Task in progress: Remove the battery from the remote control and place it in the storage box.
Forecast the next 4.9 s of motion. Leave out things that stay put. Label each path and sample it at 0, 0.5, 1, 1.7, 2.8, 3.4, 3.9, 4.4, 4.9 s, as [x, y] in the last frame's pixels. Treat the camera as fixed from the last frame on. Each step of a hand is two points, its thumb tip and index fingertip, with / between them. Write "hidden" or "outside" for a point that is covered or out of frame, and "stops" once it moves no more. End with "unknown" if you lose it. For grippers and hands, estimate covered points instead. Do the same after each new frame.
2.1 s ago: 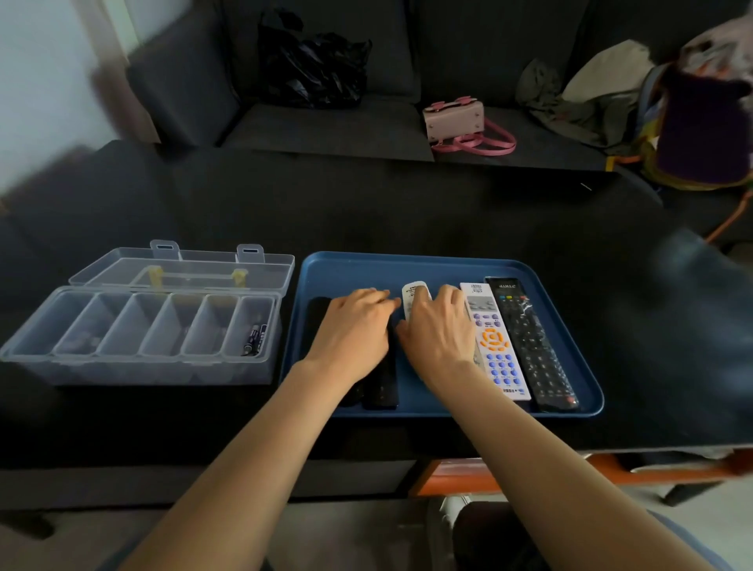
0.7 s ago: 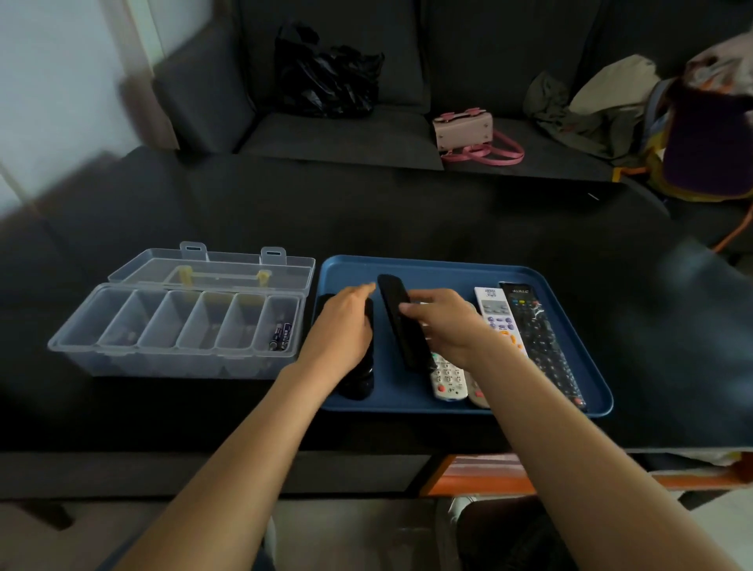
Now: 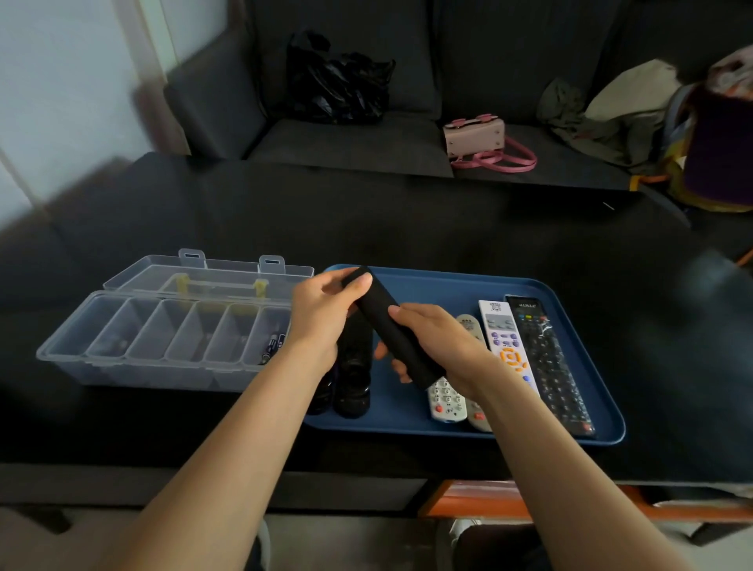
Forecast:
slim black remote control: [394, 327] [406, 338] [406, 339] [431, 326] [418, 328] stops
black battery cover: [367, 291] [378, 299] [379, 297] hidden [384, 328] stops
purple AAA battery: hidden hidden hidden [409, 287] [398, 285] stops
purple AAA battery: hidden hidden hidden [418, 284] [403, 282] stops
left hand: [367, 279]/[363, 270] [379, 285]/[372, 269] [373, 283]/[373, 272] [389, 329]/[394, 322] [388, 288]/[387, 278] [393, 286]/[383, 263] [400, 293]/[386, 268] [396, 293]/[391, 266] [397, 292]/[393, 266]
right hand: [389, 306]/[378, 327] [391, 305]/[386, 325] [388, 300]/[386, 320] [429, 299]/[410, 304] [414, 300]/[391, 310] [413, 300]/[389, 300] [417, 300]/[392, 299] [417, 302]/[392, 306] [418, 303]/[394, 308]

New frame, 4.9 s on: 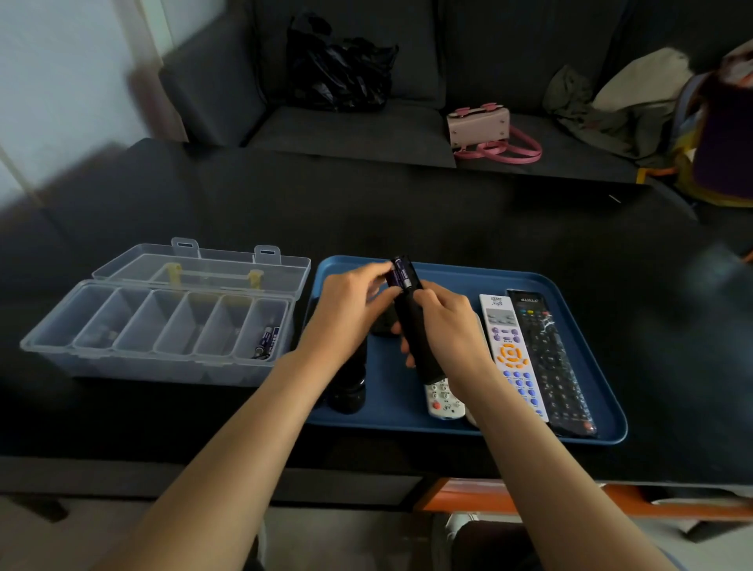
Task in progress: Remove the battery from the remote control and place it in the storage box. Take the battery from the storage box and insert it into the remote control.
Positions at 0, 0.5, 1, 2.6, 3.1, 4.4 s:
slim black remote control: [415, 321] [411, 328] [410, 326] [407, 319] [405, 319] [173, 307]
purple AAA battery: [398, 274] [387, 286] [391, 286] hidden hidden hidden
purple AAA battery: [405, 273] [396, 284] [398, 283] hidden [374, 276] hidden
left hand: [395, 284]/[391, 258] [374, 266]/[375, 269] [383, 271]/[380, 272] [401, 261]/[386, 260] [386, 279]/[386, 249] [78, 295]/[80, 291]
right hand: [417, 296]/[392, 301] [412, 300]/[388, 293] [404, 295]/[387, 299] [407, 290]/[386, 306] [404, 287]/[382, 302] [158, 269]/[144, 283]

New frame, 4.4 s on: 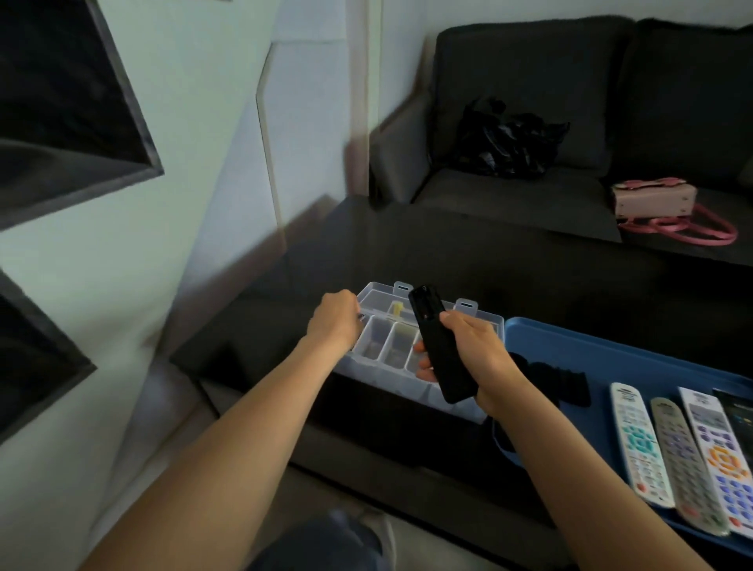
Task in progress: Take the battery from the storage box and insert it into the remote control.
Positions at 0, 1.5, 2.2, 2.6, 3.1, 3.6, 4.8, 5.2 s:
slim black remote control: [441, 344] [538, 364] [545, 370] [543, 375] stops
purple AAA battery: hidden hidden hidden hidden hidden [490, 340] [485, 318] [487, 315]
left hand: [360, 318]/[357, 314] [478, 374]/[469, 351] [495, 328]/[479, 329] [484, 353]/[478, 354] [476, 368]/[479, 358] [482, 333]/[489, 324] [481, 319]/[495, 317] [492, 321]/[501, 323]
right hand: [439, 316]/[421, 322] [539, 336]/[518, 342] [546, 342]/[524, 347] [544, 346]/[523, 351] [542, 351]/[521, 358] [546, 348]/[525, 354] [539, 349]/[513, 354] [542, 348]/[515, 353]

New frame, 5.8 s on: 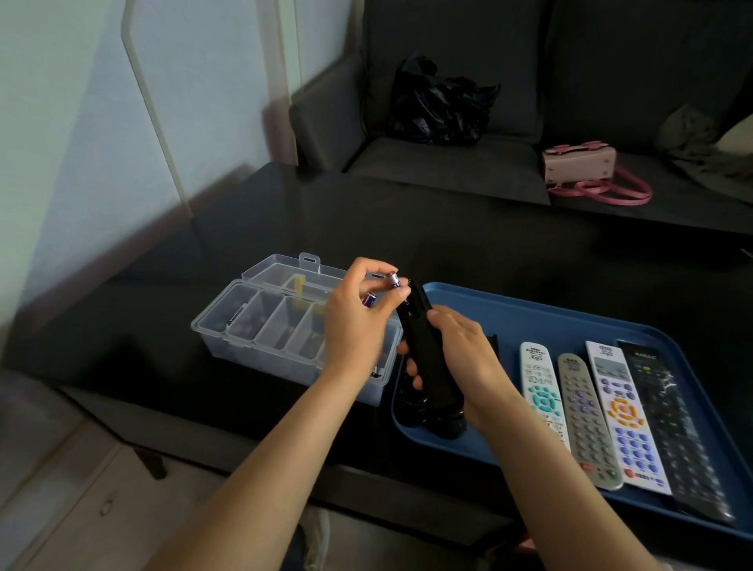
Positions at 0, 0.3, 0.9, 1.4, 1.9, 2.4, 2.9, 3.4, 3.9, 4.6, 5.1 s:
slim black remote control: [428, 345] [430, 340] [438, 334] [446, 335] [441, 342] [441, 344] [436, 349] [439, 344] [539, 352] [546, 363] [528, 373]
black battery cover: hidden hidden hidden hidden hidden hidden hidden hidden [494, 353] [503, 321] [497, 318]
purple AAA battery: [394, 283] [400, 284] [418, 285] [429, 288] [422, 294] [419, 292] [416, 291] [413, 289] [518, 303] [523, 317] hidden
purple AAA battery: [369, 299] [374, 303] [382, 295] [389, 289] [406, 295] [429, 299] [426, 292] [424, 286] [529, 301] [534, 316] hidden
left hand: [410, 285]/[397, 272] [415, 285]/[398, 272] [421, 284]/[415, 265] [403, 290]/[399, 257] [421, 295]/[424, 276] [422, 300]/[429, 279] [433, 301]/[433, 284] [433, 297]/[430, 268] [477, 308]/[491, 287] [473, 283]/[492, 286] [482, 295]/[485, 273]
right hand: [429, 311]/[402, 318] [431, 308]/[405, 318] [438, 303]/[414, 317] [449, 304]/[424, 309] [444, 308]/[416, 317] [441, 311]/[416, 322] [440, 306]/[411, 324] [441, 304]/[419, 322] [537, 317]/[519, 325] [547, 334]/[526, 327] [526, 318]/[503, 351]

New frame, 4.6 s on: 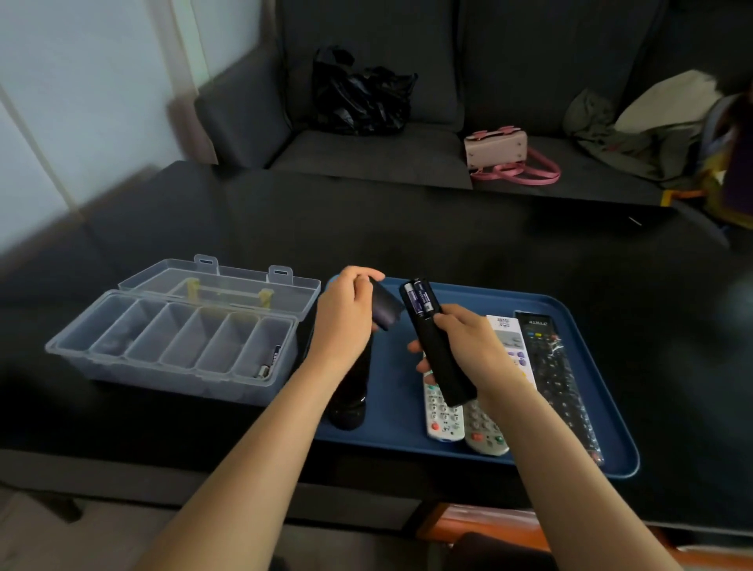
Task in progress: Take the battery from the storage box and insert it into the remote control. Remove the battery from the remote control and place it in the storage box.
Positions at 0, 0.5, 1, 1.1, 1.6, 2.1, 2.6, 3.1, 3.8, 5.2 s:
slim black remote control: [438, 341] [401, 354] [391, 354] [392, 352] [383, 347] [375, 347] [375, 346] [380, 348] [361, 404] [361, 404]
black battery cover: [384, 305] [374, 303] [371, 309] [375, 313] [370, 307] [363, 308] [368, 304] hidden hidden hidden
rounded glossy black remote control: [352, 379] [352, 379] [352, 379] [352, 379] [352, 379] [352, 379] [352, 379] [352, 379] [352, 379] [349, 329]
left hand: [361, 270]/[382, 271] [368, 281]/[372, 259] [370, 289]/[374, 269] [374, 293]/[378, 274] [382, 303]/[379, 284] [380, 313]/[372, 287] [385, 307]/[370, 266] [357, 303]/[355, 270] [336, 365]/[364, 338] [329, 279]/[329, 270]
right hand: [436, 313]/[419, 308] [411, 299]/[393, 334] [403, 298]/[388, 335] [405, 298]/[389, 331] [406, 302]/[390, 335] [399, 305]/[383, 332] [403, 314]/[382, 334] [390, 329]/[396, 290] [386, 368]/[401, 355] [350, 310]/[340, 325]

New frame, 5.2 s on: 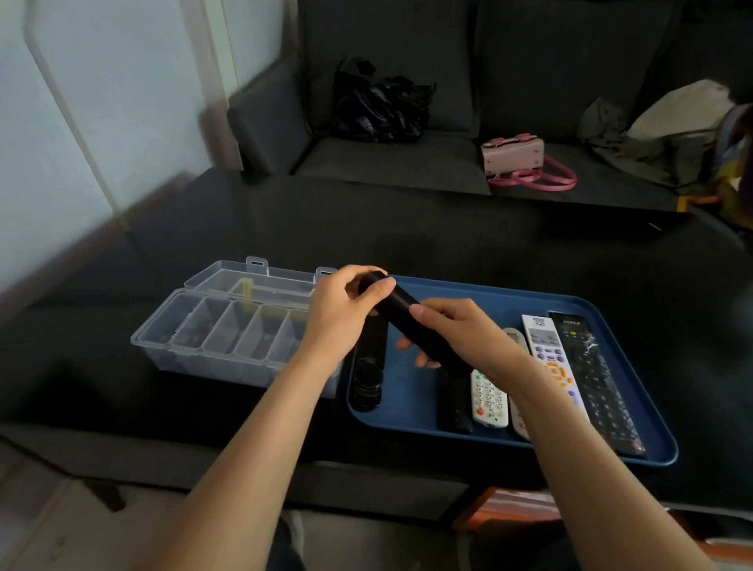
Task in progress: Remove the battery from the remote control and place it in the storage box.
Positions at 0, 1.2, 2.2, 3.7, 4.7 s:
rounded glossy black remote control: [415, 324] [456, 321] [449, 323] [436, 324] [440, 323]
glossy black battery cover: [384, 294] [403, 285] [411, 336] stops
left hand: [389, 279]/[387, 271] [401, 290]/[384, 288] [422, 291]/[411, 265] [403, 284]/[400, 276] [405, 283]/[405, 272]
right hand: [410, 307]/[399, 321] [455, 301]/[439, 312] [446, 304]/[431, 315] [434, 309]/[421, 319] [436, 308]/[425, 318]

